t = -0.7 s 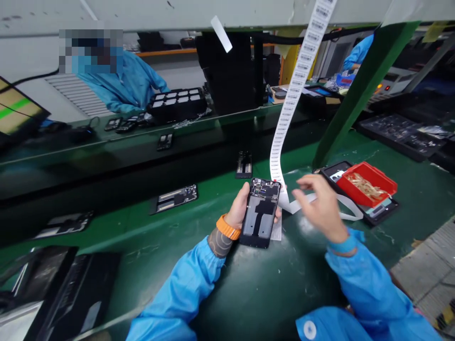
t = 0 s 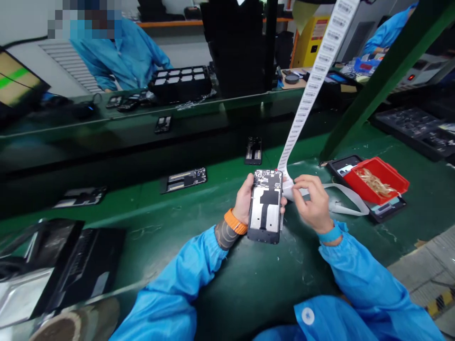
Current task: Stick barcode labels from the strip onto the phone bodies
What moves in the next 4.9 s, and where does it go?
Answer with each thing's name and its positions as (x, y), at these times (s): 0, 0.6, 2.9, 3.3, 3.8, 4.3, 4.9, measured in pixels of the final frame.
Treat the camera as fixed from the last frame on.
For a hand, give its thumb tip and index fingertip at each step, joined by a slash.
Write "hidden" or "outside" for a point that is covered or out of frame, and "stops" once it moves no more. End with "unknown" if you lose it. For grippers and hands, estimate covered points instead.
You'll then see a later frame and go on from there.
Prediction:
black phone body: (266, 206) (250, 199) (192, 117) stops
black phone body: (254, 150) (254, 150) hidden (281, 182) (282, 205) (270, 195) (267, 199)
long white barcode label strip: (304, 112) (298, 134) (322, 83) (311, 109) stops
left hand: (254, 171)/(284, 181) (255, 174)/(263, 177) unknown
right hand: (296, 188)/(294, 190) (254, 224)/(262, 226) (291, 190)/(292, 194) (284, 192)/(292, 176) (291, 184)/(285, 193) (283, 196)/(277, 187) (283, 204)/(284, 209)

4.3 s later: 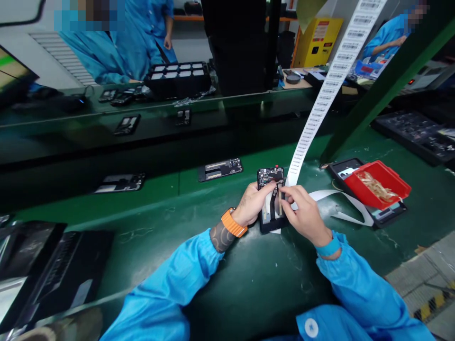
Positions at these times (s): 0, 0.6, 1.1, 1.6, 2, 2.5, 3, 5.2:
black phone body: (272, 200) (269, 204) (278, 209) (282, 202) (281, 178) (291, 197) (287, 200) (233, 111)
long white barcode label strip: (318, 112) (318, 112) (318, 112) (318, 112) (318, 112) (320, 101) (322, 107) (333, 84)
left hand: (280, 182)/(279, 188) (260, 168)/(281, 190) (268, 174)/(289, 192) (267, 168)/(285, 182) (278, 149)/(300, 169) (263, 156)/(304, 185) (262, 160)/(303, 180) (228, 126)/(230, 125)
right hand: (285, 200)/(278, 190) (285, 208)/(285, 214) (277, 204)/(269, 201) (294, 205)/(295, 213) (391, 176)/(396, 187) (302, 185)/(298, 178) (308, 187)/(304, 191) (299, 187)/(296, 186)

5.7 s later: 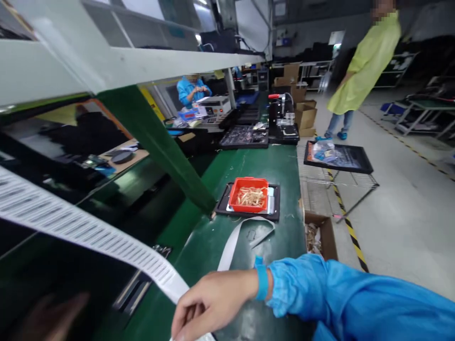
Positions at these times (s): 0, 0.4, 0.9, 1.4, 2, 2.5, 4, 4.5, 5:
black phone body: (141, 283) (150, 260) (194, 303) (205, 332) outside outside outside outside outside
long white barcode label strip: (78, 230) (25, 203) (51, 264) stops
right hand: outside (186, 316)/(187, 314) (183, 325)/(174, 311) (169, 326)/(201, 332) (176, 339)/(177, 308) outside/(160, 338) outside outside outside

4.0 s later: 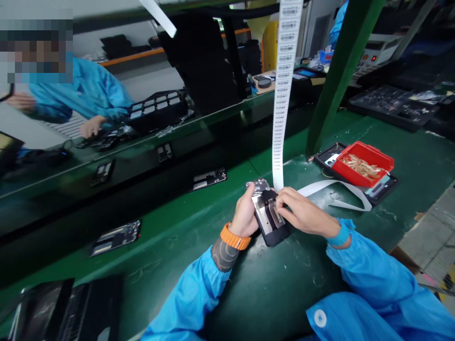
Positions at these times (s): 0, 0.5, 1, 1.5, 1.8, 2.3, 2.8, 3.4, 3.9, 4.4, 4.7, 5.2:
black phone body: (268, 212) (271, 216) (277, 216) (280, 206) (280, 212) (262, 187) (271, 198) (277, 217) (233, 216) (234, 215) (235, 214) (240, 224)
long white barcode label strip: (281, 109) (281, 109) (281, 109) (281, 109) (281, 109) (281, 109) (288, 99) (285, 104) (283, 124) stops
left hand: (255, 181)/(269, 186) (254, 183)/(275, 193) (262, 178)/(278, 192) (256, 173)/(289, 178) (260, 175)/(289, 182) (252, 154)/(279, 168) (253, 158)/(289, 170) (252, 171)/(296, 179) (238, 185)/(246, 188) (241, 185)/(244, 187) (238, 187)/(244, 188) (239, 197)/(257, 192)
right hand: (280, 207)/(282, 213) (269, 210)/(260, 209) (272, 209)/(272, 215) (273, 199)/(269, 200) (272, 200)/(271, 207) (365, 154)/(368, 164) (299, 173)/(295, 169) (302, 183)/(297, 186) (264, 217)/(270, 219) (242, 243)/(249, 246) (244, 241)/(258, 239) (272, 201)/(271, 203)

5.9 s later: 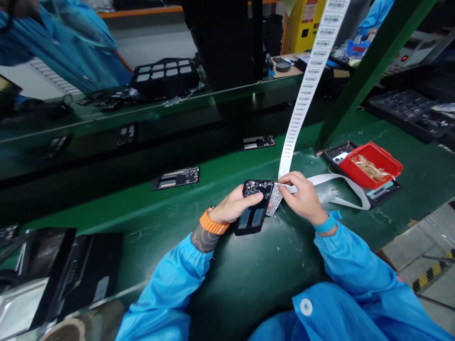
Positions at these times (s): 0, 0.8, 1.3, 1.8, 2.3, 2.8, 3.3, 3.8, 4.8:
black phone body: (254, 207) (264, 204) (274, 210) (277, 204) (278, 204) (278, 202) (279, 202) (272, 197) (192, 123)
long white barcode label strip: (300, 109) (300, 109) (300, 109) (300, 109) (300, 109) (300, 109) (300, 109) (300, 109) (304, 68)
small white barcode label: (285, 186) (267, 191) (264, 192) (263, 193) (262, 193) (262, 194) (261, 194) hidden hidden
left hand: (265, 195)/(273, 188) (251, 169)/(262, 175) (256, 165)/(264, 175) (253, 164)/(258, 176) (252, 164)/(255, 174) (253, 165)/(255, 175) (252, 164)/(254, 174) (242, 164)/(247, 169) (215, 119)/(213, 120)
right hand: (281, 186)/(278, 186) (271, 190)/(274, 193) (262, 201)/(267, 202) (263, 201)/(268, 203) (262, 200)/(267, 203) (263, 200)/(267, 204) (263, 201)/(267, 203) (264, 200)/(271, 192) (313, 172)/(312, 176)

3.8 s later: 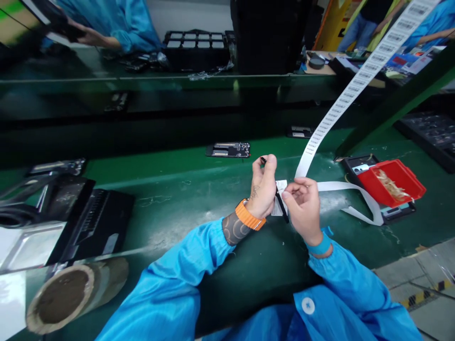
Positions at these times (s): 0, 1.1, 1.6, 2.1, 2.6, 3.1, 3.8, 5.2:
black phone body: (277, 193) (218, 100) (195, 91) stops
black phone body: (301, 132) (301, 132) (301, 132) (303, 153) (307, 178) (287, 179) (284, 181) (320, 147)
long white barcode label strip: (337, 110) (356, 66) (350, 60) (362, 60) (357, 84) stops
left hand: (270, 153)/(271, 159) (244, 102)/(242, 103) unknown
right hand: (283, 193)/(292, 186) (336, 177)/(334, 180) (318, 183)/(317, 186) (321, 181)/(317, 180) (295, 171)/(292, 167) (295, 182)/(290, 177) (296, 194)/(296, 198) (399, 173)/(400, 180)

